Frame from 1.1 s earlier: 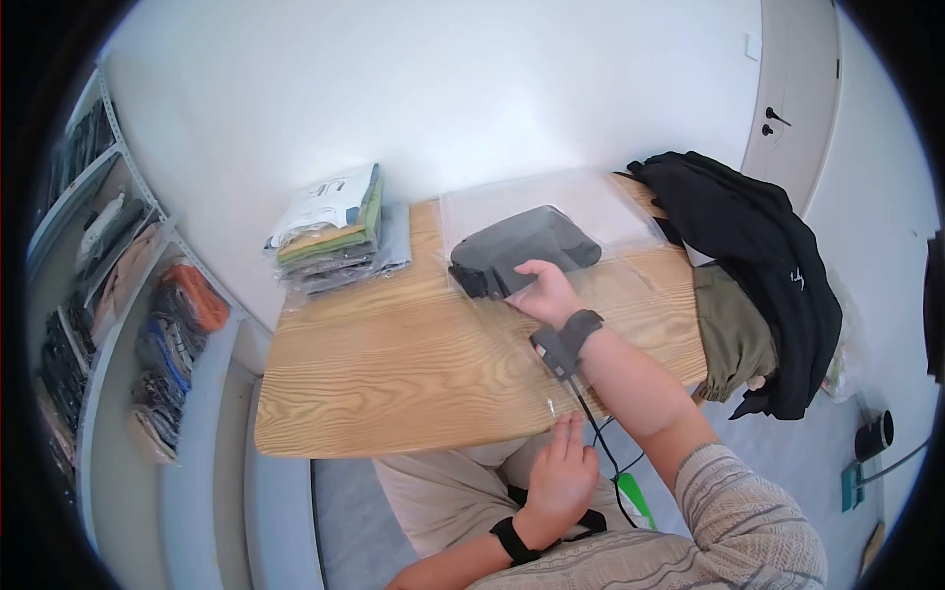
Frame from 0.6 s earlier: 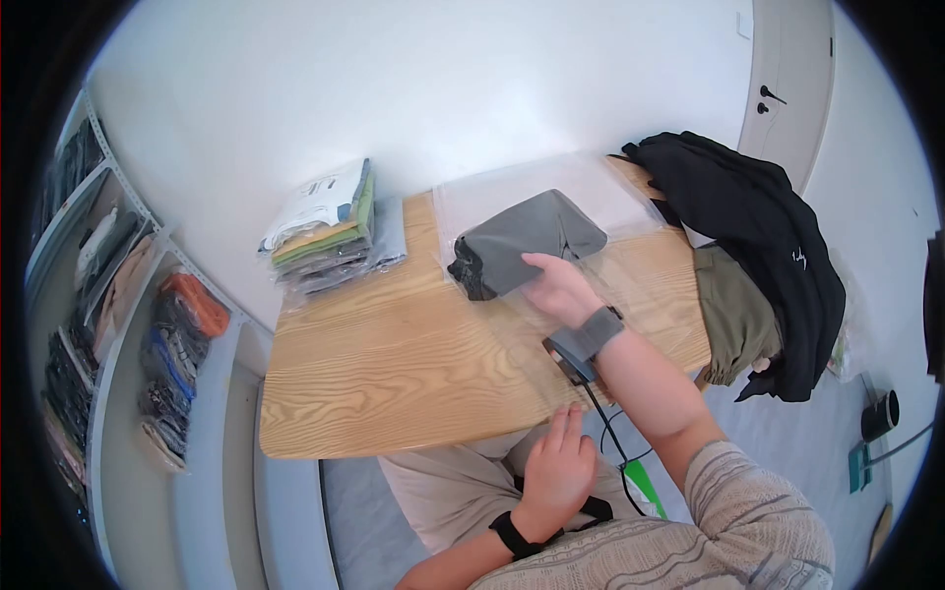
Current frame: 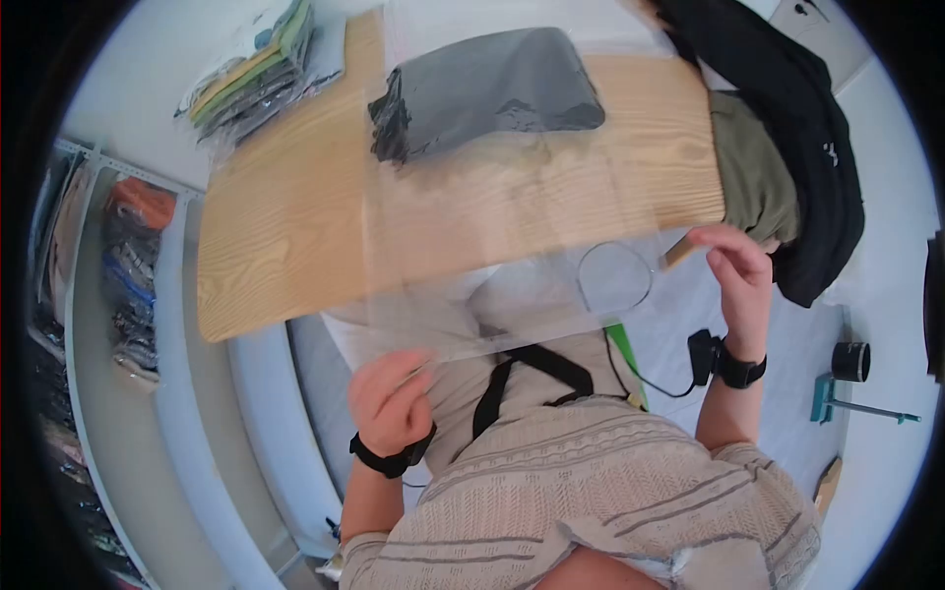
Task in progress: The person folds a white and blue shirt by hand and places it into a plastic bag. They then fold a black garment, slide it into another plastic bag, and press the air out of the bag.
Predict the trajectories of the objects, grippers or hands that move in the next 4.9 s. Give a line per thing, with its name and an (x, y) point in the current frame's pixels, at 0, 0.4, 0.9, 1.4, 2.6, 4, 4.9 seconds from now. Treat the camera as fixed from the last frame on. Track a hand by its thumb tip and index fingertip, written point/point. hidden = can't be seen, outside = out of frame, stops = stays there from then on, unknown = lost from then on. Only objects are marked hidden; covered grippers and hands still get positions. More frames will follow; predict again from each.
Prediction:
folded black garment: (487, 93) (490, 92) (495, 91) (497, 121) (489, 127) (472, 119) (473, 116)
clear plastic bag: (502, 184) (492, 175) (497, 170) (509, 196) (489, 125) (476, 120) (474, 118)
left hand: (410, 389)/(425, 373) (338, 275)/(332, 221) (364, 237)/(384, 203) (373, 278)/(382, 256) (355, 170)/(365, 207) (472, 154)/(461, 100) (466, 151)/(458, 80)
right hand: (704, 262)/(699, 238) (642, 189)/(621, 140) (620, 187)/(610, 170) (650, 200)/(638, 188) (647, 128)/(642, 173) (508, 144)/(489, 104) (522, 135)/(496, 89)

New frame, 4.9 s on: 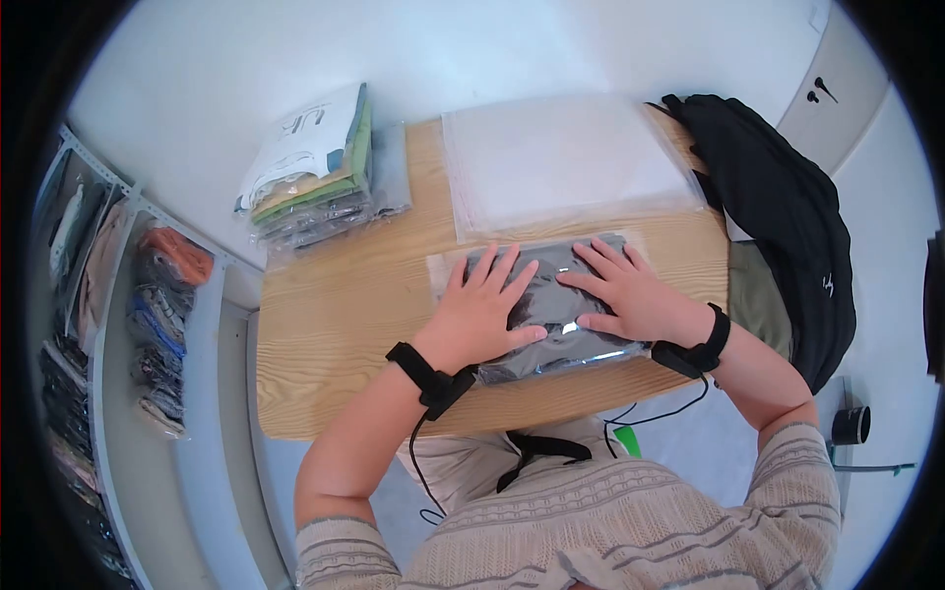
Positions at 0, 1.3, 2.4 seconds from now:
folded black garment: (543, 302) (545, 303) (540, 348)
clear plastic bag: (543, 302) (545, 303) (537, 340)
left hand: (536, 334)/(532, 264) (501, 376)/(520, 329) (444, 397)/(436, 335)
right hand: (581, 324)/(564, 277) (589, 316)/(576, 264) (625, 327)/(608, 287)

